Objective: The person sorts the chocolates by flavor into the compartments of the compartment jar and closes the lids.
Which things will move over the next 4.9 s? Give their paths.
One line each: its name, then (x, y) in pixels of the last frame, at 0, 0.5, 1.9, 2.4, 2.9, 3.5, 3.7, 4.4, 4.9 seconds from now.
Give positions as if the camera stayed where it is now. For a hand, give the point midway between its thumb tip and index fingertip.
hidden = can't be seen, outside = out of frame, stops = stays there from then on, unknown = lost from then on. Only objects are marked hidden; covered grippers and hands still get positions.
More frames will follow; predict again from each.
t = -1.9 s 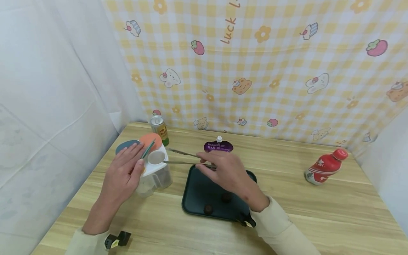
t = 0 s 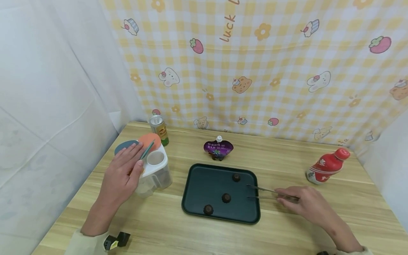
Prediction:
right hand: (275, 198) (274, 200) (172, 151) (157, 146) (157, 149) stops

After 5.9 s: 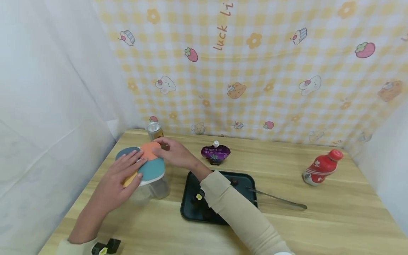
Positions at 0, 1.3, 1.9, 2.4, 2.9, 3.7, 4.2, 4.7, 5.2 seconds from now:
left hand: (140, 168) (152, 160) (150, 157) (151, 156) (152, 156) (149, 153) (145, 150) stops
right hand: (147, 146) (153, 148) (154, 149) (154, 149) (154, 148) (155, 147) (166, 154) (219, 174) (267, 192)

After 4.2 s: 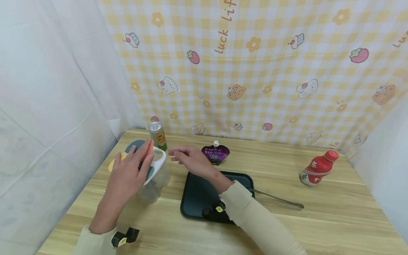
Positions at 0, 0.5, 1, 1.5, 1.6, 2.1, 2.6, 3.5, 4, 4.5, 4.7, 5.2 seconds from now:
metal tongs: (274, 198) (274, 198) (274, 198) (266, 190) (266, 190) (266, 191) (267, 187) (255, 178) (251, 177) (251, 177) (251, 177) (244, 171)
round dark chocolate: (233, 180) (233, 180) (233, 180) (233, 180) (233, 180) (233, 180) (233, 180) (233, 180) (233, 180) (233, 180) (233, 180) (226, 175)
right hand: (167, 152) (219, 173) (265, 190) (270, 200) (269, 201) (269, 204) (271, 199) (261, 189) (256, 189) (257, 189) (257, 188) (251, 184)

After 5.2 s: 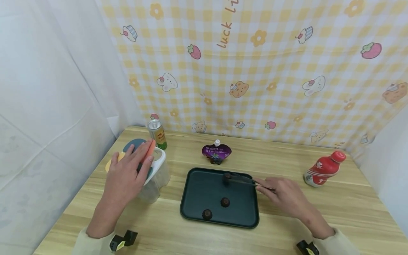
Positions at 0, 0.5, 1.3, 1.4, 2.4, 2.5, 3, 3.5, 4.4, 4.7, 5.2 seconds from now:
metal tongs: (251, 182) (225, 167) (181, 160) (179, 160) (178, 162) (179, 162) (198, 172) (223, 188) (227, 202) stops
round dark chocolate: (228, 176) (202, 159) (157, 151) (154, 152) (163, 179) stops
right hand: (254, 186) (230, 172) (185, 164) (183, 165) (181, 166) (182, 166) (200, 175) (223, 189) (230, 202) stops

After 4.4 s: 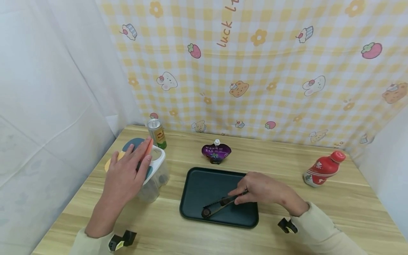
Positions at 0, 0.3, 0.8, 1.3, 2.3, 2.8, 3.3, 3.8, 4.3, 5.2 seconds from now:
metal tongs: (226, 202) (226, 202) (227, 202) (228, 191) (190, 154) (178, 158) (178, 160) (178, 160) (194, 166) (246, 197)
round dark chocolate: (206, 212) (207, 212) (206, 212) (205, 196) (166, 146) (154, 150) hidden hidden hidden hidden
right hand: (230, 202) (230, 202) (230, 202) (231, 192) (195, 159) (182, 162) (180, 164) (181, 164) (195, 170) (247, 199)

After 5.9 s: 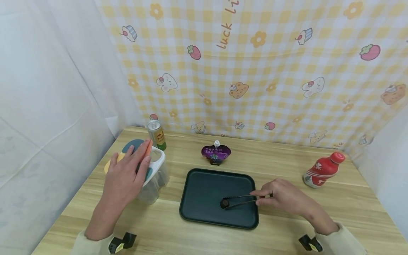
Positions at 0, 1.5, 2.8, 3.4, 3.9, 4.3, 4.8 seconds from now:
metal tongs: (246, 199) (219, 170) (180, 160) (191, 163) (231, 179) (260, 193) (269, 194)
round dark chocolate: (224, 203) (194, 167) hidden hidden hidden hidden hidden
right hand: (252, 202) (224, 174) (183, 164) (193, 166) (233, 183) (264, 197) (272, 199)

